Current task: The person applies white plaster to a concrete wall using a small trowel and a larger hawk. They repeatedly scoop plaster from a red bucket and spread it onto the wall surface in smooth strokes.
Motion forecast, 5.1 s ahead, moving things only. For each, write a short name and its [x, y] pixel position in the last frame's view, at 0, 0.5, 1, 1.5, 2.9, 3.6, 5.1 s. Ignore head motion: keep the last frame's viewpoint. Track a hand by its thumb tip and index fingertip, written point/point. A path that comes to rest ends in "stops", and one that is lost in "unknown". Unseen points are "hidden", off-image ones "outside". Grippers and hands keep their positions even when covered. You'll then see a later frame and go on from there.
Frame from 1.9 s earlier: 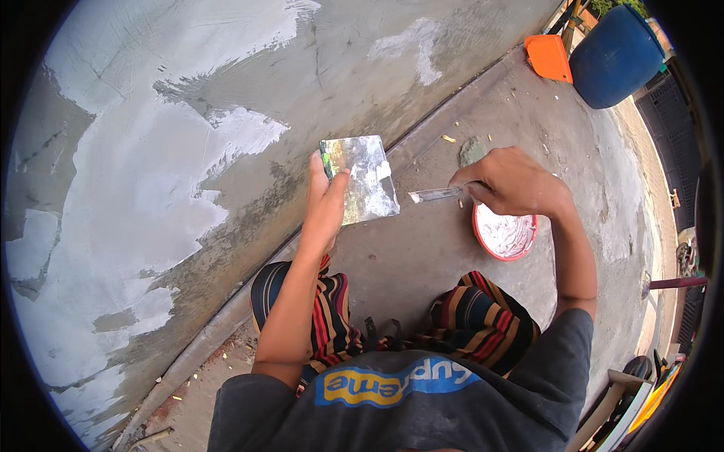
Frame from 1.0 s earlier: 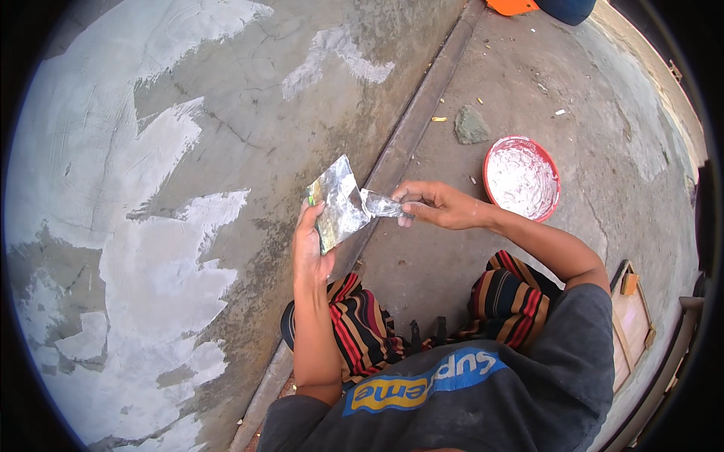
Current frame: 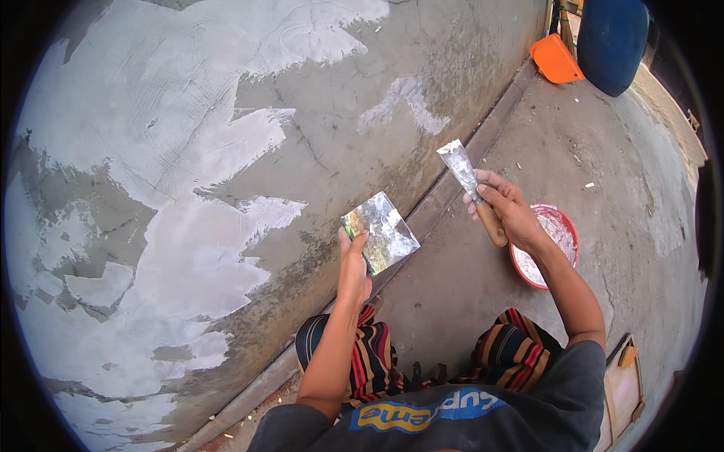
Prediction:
wide rectangular metal scraper plate: [381, 233] [419, 235] [442, 245] [482, 250] [470, 231] hidden [467, 227]
putty knife with wooden handle: [475, 195] [433, 99] [367, 137] [367, 161] [393, 117] [378, 152] [351, 192]
left hand: [364, 233]/[352, 222] [411, 240]/[414, 232] [438, 254]/[437, 247] [462, 249]/[467, 244] [458, 228]/[465, 230] [458, 226]/[467, 222] [460, 230]/[461, 224]
right hand: [477, 189]/[463, 180] [437, 88]/[426, 71] [360, 149]/[366, 118] [372, 177]/[367, 143] [392, 124]/[390, 101] [381, 158]/[375, 135] [345, 193]/[349, 168]

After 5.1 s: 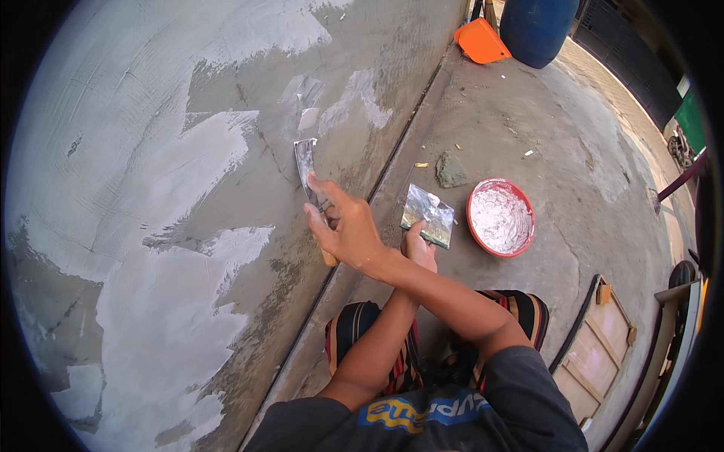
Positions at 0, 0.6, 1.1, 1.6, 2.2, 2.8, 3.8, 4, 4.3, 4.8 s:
wide rectangular metal scraper plate: [429, 216] [440, 216] [433, 216] [430, 216] [446, 214] [421, 217] [427, 217] [427, 215] [442, 208] [429, 216]
putty knife with wooden handle: [316, 203] [349, 194] [326, 201] [336, 204] [349, 162] [296, 182] [304, 181] [300, 229] [321, 164] [282, 204]
left hand: [423, 220]/[420, 213] [433, 223]/[433, 219] [425, 218]/[423, 213] [421, 234]/[423, 228] [403, 216]/[417, 211] [405, 227]/[408, 216] [418, 233]/[415, 219] [419, 219]/[421, 212] [401, 215]/[414, 209] [422, 222]/[422, 212]
right hand: [310, 205]/[309, 176] [344, 201]/[340, 169] [325, 210]/[324, 181] [335, 207]/[326, 177] [347, 174]/[340, 144] [291, 190]/[295, 146] [299, 187]/[296, 144] [294, 230]/[289, 191] [316, 173]/[312, 132] [273, 212]/[276, 176]

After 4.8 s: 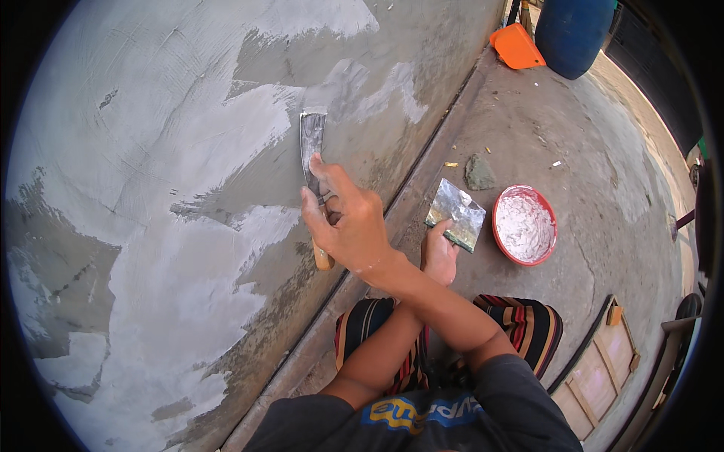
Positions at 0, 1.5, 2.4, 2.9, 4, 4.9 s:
wide rectangular metal scraper plate: [456, 215] [443, 216] [460, 222] [458, 223] [457, 224] [456, 232]
putty knife with wooden handle: [316, 186] [333, 198] [350, 195] [338, 211] [338, 223] [356, 217]
left hand: [449, 220]/[449, 210] [435, 219]/[435, 211] [453, 226]/[449, 219] [451, 229]/[450, 221] [450, 228]/[450, 221] [452, 236]/[450, 230]
right hand: [305, 194]/[311, 158] [323, 206]/[324, 181] [345, 203]/[346, 172] [333, 210]/[339, 189] [333, 226]/[328, 192] [350, 218]/[350, 192]

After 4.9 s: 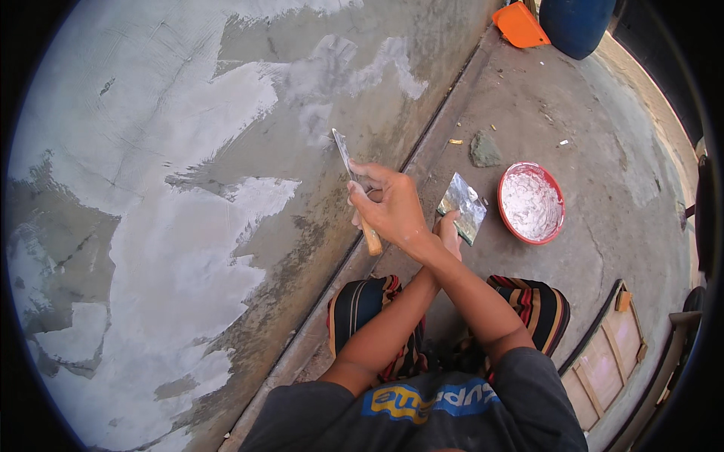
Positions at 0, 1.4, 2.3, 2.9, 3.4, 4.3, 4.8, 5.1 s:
wide rectangular metal scraper plate: [462, 208] [455, 213] [455, 226] [462, 228] [463, 226] [422, 188] [434, 172] [439, 183]
putty knife with wooden handle: [355, 190] [345, 190] [344, 189] [341, 231] [350, 213] [479, 182] [511, 211] [517, 192]
left hand: [457, 211]/[455, 206] [447, 218]/[446, 215] [452, 226]/[448, 228] [459, 228]/[457, 225] [456, 225]/[454, 221] [413, 186]/[420, 176] [426, 178]/[424, 158] [425, 179]/[429, 169]
right hand: [349, 190]/[349, 166] [341, 199]/[342, 169] [344, 199]/[338, 165] [340, 229]/[331, 196] [344, 218]/[338, 182] [475, 164]/[456, 173] [510, 203]/[502, 212] [519, 198]/[507, 189]

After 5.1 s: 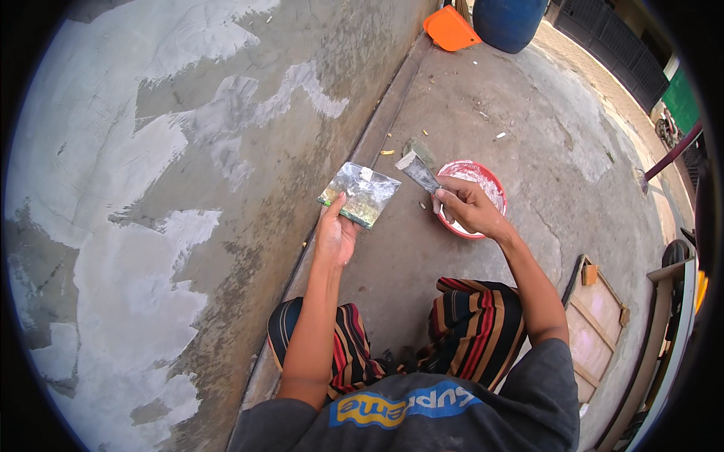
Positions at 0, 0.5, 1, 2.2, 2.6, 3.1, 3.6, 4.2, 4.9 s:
wide rectangular metal scraper plate: [360, 194] [376, 204] [361, 196] [378, 208] [377, 207] [379, 209] [363, 203] [366, 203] [366, 210]
putty knife with wooden handle: [437, 190] [429, 203] [435, 223] [445, 204] [445, 204] [444, 212] [441, 208] [438, 197] [410, 190]
left hand: [344, 193]/[349, 182] [364, 197]/[373, 195] [346, 193]/[357, 184] [365, 198]/[375, 197] [363, 198]/[375, 197] [365, 200]/[377, 197] [350, 194]/[361, 194] [354, 196]/[365, 196] [361, 199]/[377, 193]
right hand: [438, 195]/[427, 189] [436, 211]/[413, 190] [445, 221]/[421, 208] [435, 204]/[445, 214] [436, 206]/[446, 212] [433, 213]/[444, 217] [442, 213]/[437, 200] [440, 198]/[431, 185] [418, 205]/[402, 173]

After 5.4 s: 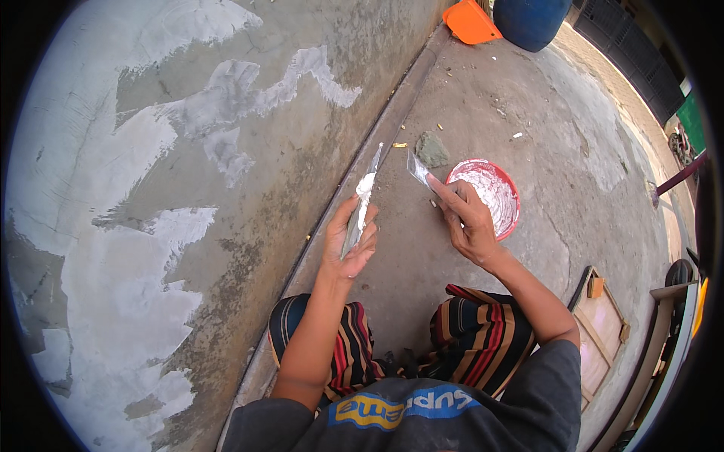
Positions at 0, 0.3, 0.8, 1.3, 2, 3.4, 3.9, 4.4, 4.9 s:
wide rectangular metal scraper plate: [362, 201] [370, 218] [377, 207] [379, 212] [372, 204] [382, 220] [370, 199] [341, 191] [346, 191]
putty knife with wooden handle: [437, 190] [428, 188] [451, 191] [428, 188] [459, 193] [455, 220] [461, 223] [447, 155] [351, 51]
left hand: [351, 196]/[371, 188] [359, 201]/[384, 193] [366, 198]/[383, 197] [372, 202]/[390, 196] [357, 194]/[348, 181] [371, 205]/[363, 192] [352, 191]/[348, 182] [323, 190]/[332, 182] [325, 190]/[338, 182]
right hand: [444, 211]/[427, 181] [432, 207]/[414, 180] [454, 197]/[442, 168] [438, 211]/[423, 180] [470, 203]/[459, 190] [457, 230]/[453, 229] [461, 227]/[450, 227] [446, 153]/[431, 139] [348, 48]/[348, 36]

